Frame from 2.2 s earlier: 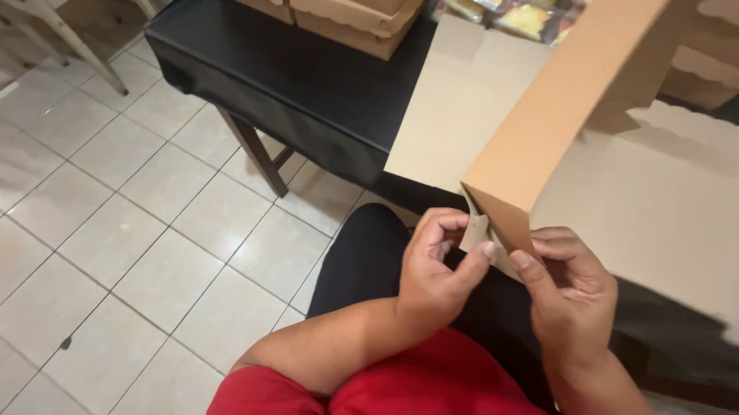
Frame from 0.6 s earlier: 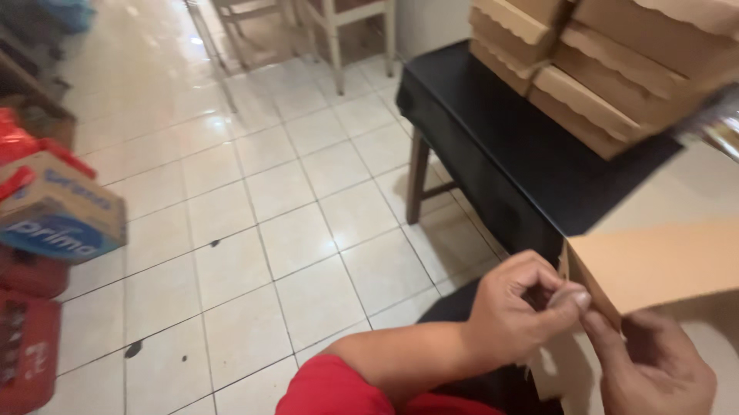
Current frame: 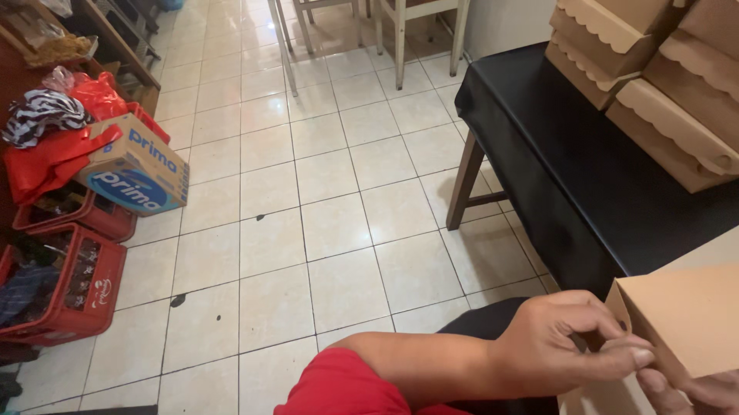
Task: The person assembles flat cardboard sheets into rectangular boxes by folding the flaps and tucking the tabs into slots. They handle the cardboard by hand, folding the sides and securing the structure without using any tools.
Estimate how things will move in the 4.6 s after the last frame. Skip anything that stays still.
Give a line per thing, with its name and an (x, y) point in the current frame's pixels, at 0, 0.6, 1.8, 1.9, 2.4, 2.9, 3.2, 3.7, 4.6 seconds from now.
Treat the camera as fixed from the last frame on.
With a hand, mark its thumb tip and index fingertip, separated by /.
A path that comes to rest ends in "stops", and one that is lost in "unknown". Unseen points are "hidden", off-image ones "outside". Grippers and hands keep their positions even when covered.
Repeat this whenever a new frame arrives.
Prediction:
partly folded brown cardboard box: (681, 340) (666, 335) outside outside outside outside outside (674, 346) (656, 350)
left hand: (634, 365)/(627, 365) (608, 347)/(590, 352) (612, 381)/(597, 366) (619, 384)/(603, 366) (650, 387)/(627, 375) (668, 403)/(639, 373) (664, 402)/(642, 377) (626, 385)/(650, 339) (597, 377)/(631, 339)
right hand: (652, 364)/(663, 357) (633, 366)/(646, 362) (650, 409)/(664, 409) (655, 405)/(668, 408) outside/(676, 410) outside/(679, 401) (699, 397)/(696, 375) (640, 376)/(641, 339) (624, 373)/(627, 340)

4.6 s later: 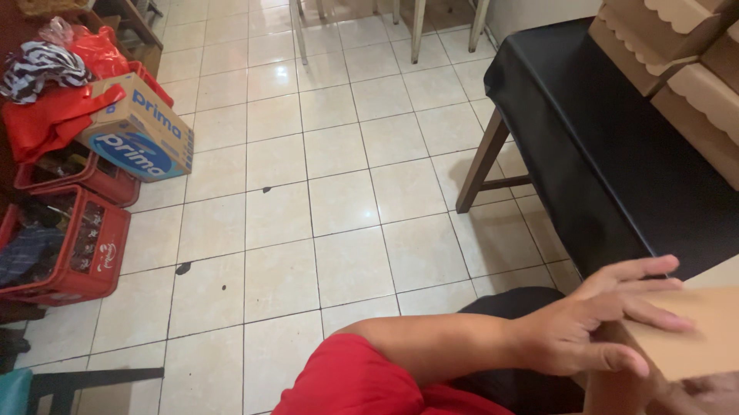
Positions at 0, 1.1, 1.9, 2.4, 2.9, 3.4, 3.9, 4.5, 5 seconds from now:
partly folded brown cardboard box: (687, 344) (695, 334) outside outside outside outside outside outside outside
left hand: (633, 369)/(672, 333) (635, 359)/(661, 317) (695, 273)/outside (717, 347)/outside (663, 294)/(683, 287) (630, 286)/(662, 286) outside/(710, 354) outside/(698, 399) outside/(671, 408)
right hand: (642, 362)/(648, 330) (628, 357)/(648, 314) (588, 360)/(590, 338) outside outside outside outside outside outside

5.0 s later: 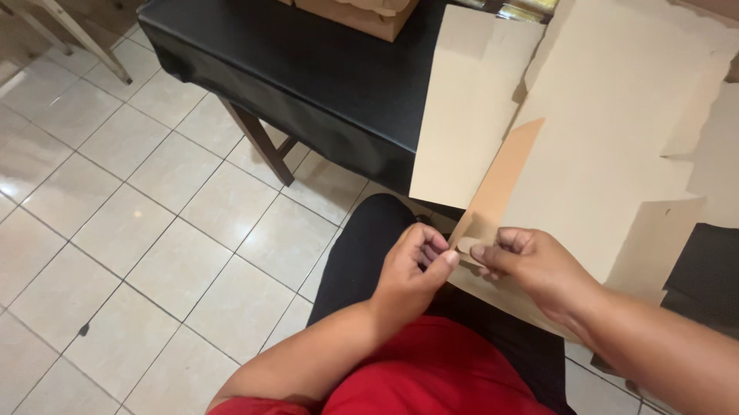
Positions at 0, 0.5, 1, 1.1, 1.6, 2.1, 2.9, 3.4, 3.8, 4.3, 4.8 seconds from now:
partly folded brown cardboard box: (595, 173) (578, 168) (560, 164) (558, 164) (554, 165) (555, 163) (559, 162) (558, 158) stops
left hand: (458, 255)/(444, 246) (417, 236)/(411, 243) (408, 238)/(401, 244) (406, 236)/(399, 244) (406, 235)/(402, 241) (416, 232)/(410, 235) (411, 238)/(408, 234) (401, 241)/(398, 221) (408, 238)/(408, 224) (412, 248)/(422, 225) (419, 253)/(426, 220)
right hand: (474, 250)/(477, 260) (444, 244)/(450, 256) (427, 246)/(427, 253) (428, 247)/(426, 255) (428, 248)/(425, 253) (429, 245)/(423, 248) (428, 239)/(418, 238) (424, 234)/(423, 238) (421, 241)/(420, 244) (429, 241)/(421, 238) (431, 240)/(423, 239)

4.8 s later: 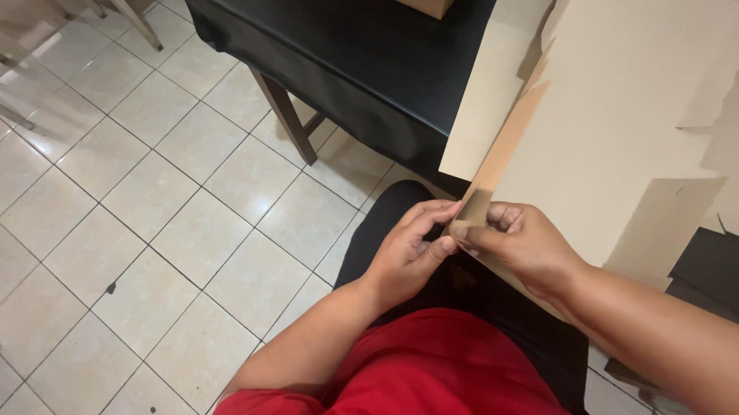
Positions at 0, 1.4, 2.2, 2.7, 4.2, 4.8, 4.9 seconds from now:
partly folded brown cardboard box: (612, 144) (575, 131) (466, 190) (471, 187) (488, 186) (492, 176) (490, 177)
left hand: (452, 241)/(460, 208) (444, 232)/(449, 224) (435, 238)/(441, 229) (432, 242)/(430, 230) (428, 247)/(411, 247) (429, 246)/(417, 244) (432, 245)/(419, 244)
right hand: (463, 228)/(454, 227) (472, 226)/(469, 229) (444, 195)/(444, 196) (466, 200)/(463, 198) (449, 220)/(440, 222) (464, 217)/(461, 219) (473, 227)/(465, 223)

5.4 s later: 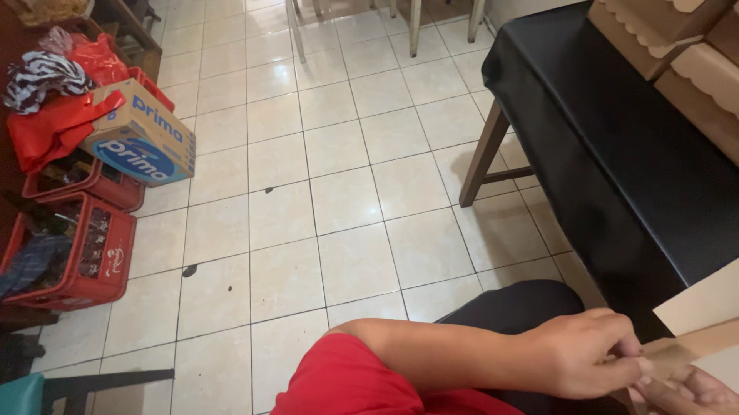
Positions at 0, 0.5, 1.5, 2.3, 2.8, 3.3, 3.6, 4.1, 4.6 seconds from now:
partly folded brown cardboard box: (702, 360) (715, 365) outside outside outside outside outside outside outside
left hand: (645, 375)/(620, 365) (648, 373)/(631, 366) (661, 367)/(648, 366) (685, 404)/(680, 410) outside (636, 338)/(650, 345) (612, 293)/(630, 311) (616, 292)/(636, 300) outside
right hand: (652, 383)/(645, 359) (644, 385)/(635, 371) (665, 385)/(661, 397) (713, 404)/outside outside outside outside outside outside

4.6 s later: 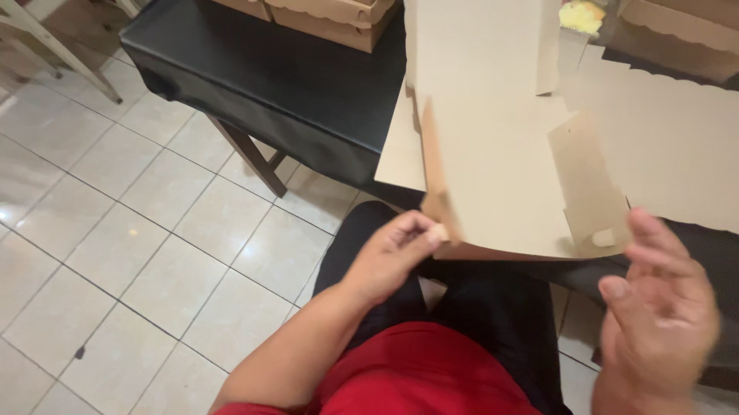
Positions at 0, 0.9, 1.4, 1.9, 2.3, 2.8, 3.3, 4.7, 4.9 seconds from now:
partly folded brown cardboard box: (497, 127) (505, 151) (502, 153) (501, 153) (500, 154) (505, 154) (505, 154) (511, 161) (515, 161)
left hand: (434, 237)/(437, 237) (514, 276)/(498, 237) (500, 258)/(490, 237) (502, 275)/(498, 245) (508, 288)/(506, 259) (507, 290)/(510, 270) (499, 284)/(507, 272) (488, 301)/(492, 295) (486, 303)/(497, 298)
right hand: (592, 278)/(621, 248) (553, 254)/(547, 258) (540, 270)/(529, 272) (546, 272)/(501, 263) (549, 273)/(510, 264) (549, 276)/(511, 267) (532, 283)/(519, 283) outside (700, 262)/(698, 239)

